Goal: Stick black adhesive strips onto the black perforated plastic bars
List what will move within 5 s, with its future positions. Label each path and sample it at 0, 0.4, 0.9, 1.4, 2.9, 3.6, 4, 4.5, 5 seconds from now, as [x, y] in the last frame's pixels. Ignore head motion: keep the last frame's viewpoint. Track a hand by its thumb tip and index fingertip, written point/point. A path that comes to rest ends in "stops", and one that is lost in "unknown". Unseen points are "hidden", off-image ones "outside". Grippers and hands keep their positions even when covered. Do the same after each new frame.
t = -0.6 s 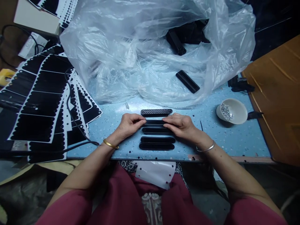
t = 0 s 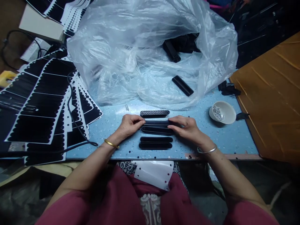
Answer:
sheet of black adhesive strips: [41, 100] [41, 100] [41, 100] [41, 100] [71, 112] [87, 112] [88, 116] [92, 131] [95, 145]
left hand: [145, 122]/[145, 123] [145, 122]/[145, 123] [144, 122]/[145, 123] [152, 121]/[144, 124] [74, 132]/[71, 128] [67, 141]/[52, 138] [57, 153]/[60, 147] [61, 167]/[72, 165] [72, 171]/[80, 165]
right hand: [169, 126]/[167, 122] [166, 121]/[169, 124] [175, 116]/[172, 121] [159, 118]/[165, 124] [130, 190]/[127, 192] [94, 135]/[98, 129] [95, 129]/[101, 124] [90, 158]/[93, 147] [82, 157]/[99, 156]

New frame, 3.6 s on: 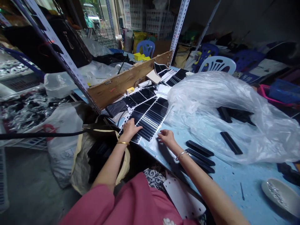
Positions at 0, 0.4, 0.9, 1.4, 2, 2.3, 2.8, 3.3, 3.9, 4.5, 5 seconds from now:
sheet of black adhesive strips: [152, 119] [154, 121] [152, 131] [152, 140] [151, 138] [147, 135] [147, 136] [145, 135] [145, 129] [146, 128] [137, 128]
left hand: [141, 127]/[136, 121] [143, 130]/[143, 128] [143, 138]/[143, 142] [148, 143]/[148, 144] [146, 141]/[145, 144] [142, 138]/[141, 140] [142, 139]/[141, 139] [143, 137]/[142, 138] [139, 132]/[138, 133] [140, 130]/[138, 132] [138, 146]/[136, 149]
right hand: [156, 134]/[157, 132] [157, 131]/[159, 131] [146, 146]/[148, 141] [149, 141]/[153, 148] [157, 151]/[158, 156] [149, 191]/[146, 191] [151, 144]/[150, 145] [149, 143]/[148, 142] [161, 165]/[156, 163] [144, 161]/[147, 149] [152, 153]/[146, 145]

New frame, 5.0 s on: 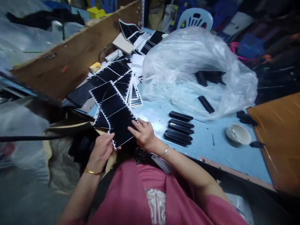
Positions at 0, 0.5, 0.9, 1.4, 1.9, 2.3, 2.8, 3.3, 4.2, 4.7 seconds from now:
glossy black adhesive strip: hidden hidden hidden [139, 139] [141, 133] [180, 124] [185, 137] [190, 129] [198, 114] [190, 122]
sheet of black adhesive strips: [114, 113] [134, 111] [136, 111] [137, 110] [136, 104] [137, 103] [132, 103] stops
left hand: [118, 132]/[117, 136] [128, 133]/[127, 136] [129, 139]/[130, 139] [131, 141]/[130, 141] [135, 137]/[134, 137] [132, 135]/[129, 133] [178, 133]/[172, 137] [179, 120]/[173, 126] [177, 111]/[174, 115] [173, 118]/[173, 118]
right hand: [137, 134]/[128, 128] [145, 134]/[142, 134] [141, 130]/[136, 131] [132, 142]/[134, 141] [137, 134]/[136, 136] [192, 122]/[193, 122] [205, 150]/[200, 147] [208, 138]/[205, 136] [202, 119]/[201, 117] [195, 125]/[193, 123]

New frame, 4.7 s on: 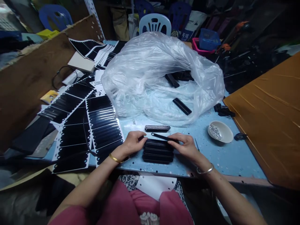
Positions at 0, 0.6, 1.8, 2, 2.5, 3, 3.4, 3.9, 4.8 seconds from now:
glossy black adhesive strip: [165, 137] [156, 128] stops
left hand: [146, 136]/[147, 136] [147, 130]/[148, 126] [147, 130]/[148, 126] [148, 129]/[148, 126] [148, 126]/[149, 126] [148, 126]/[149, 126] [148, 126]/[148, 126] [148, 126]/[148, 126] [150, 130]/[148, 126]
right hand: [169, 140]/[168, 138] [163, 129]/[162, 127] [162, 129]/[160, 127] [162, 129]/[160, 128] [163, 130]/[161, 127] [164, 130]/[161, 127] [164, 129]/[161, 127] [173, 123]/[170, 123] [165, 122]/[169, 129]

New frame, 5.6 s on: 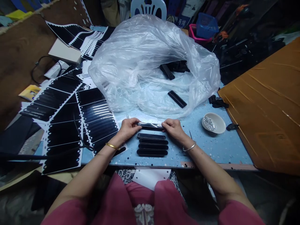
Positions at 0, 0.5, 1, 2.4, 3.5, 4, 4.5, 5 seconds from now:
thin black pick tool: hidden [191, 135] [180, 132] [167, 128] [164, 125] [164, 128] [183, 127] [184, 128]
left hand: [142, 128]/[142, 124] [153, 129]/[153, 126] [161, 130]/[160, 130] [160, 130]/[159, 130] [160, 130]/[163, 130] stops
right hand: [162, 123]/[163, 128] [190, 136]/[192, 138] [182, 134]/[178, 131] [168, 128]/[166, 133] [166, 129]/[168, 130] [165, 129]/[166, 131] [184, 127]/[181, 125] [188, 127]/[183, 125]

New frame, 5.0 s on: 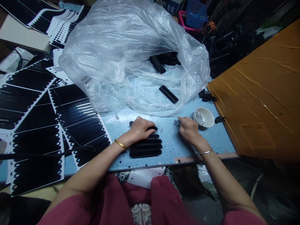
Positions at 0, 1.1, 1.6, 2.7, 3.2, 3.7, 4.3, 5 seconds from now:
black perforated plastic bar: [144, 126] [145, 128] [147, 127] [147, 126] [147, 126] [150, 130] [146, 132] [149, 137]
left hand: [154, 131]/[156, 128] [138, 129]/[142, 131] [139, 129]/[142, 129] [139, 128]/[142, 130] [138, 129]/[142, 127] [154, 126]/[147, 126] [139, 130]/[134, 129] [143, 140]/[142, 131]
right hand: [181, 124]/[176, 121] [154, 127]/[158, 134] [156, 123]/[160, 130] [156, 121]/[162, 127] [158, 118]/[156, 121] [157, 127]/[155, 130] [158, 130]/[157, 134] [163, 136]/[158, 131]

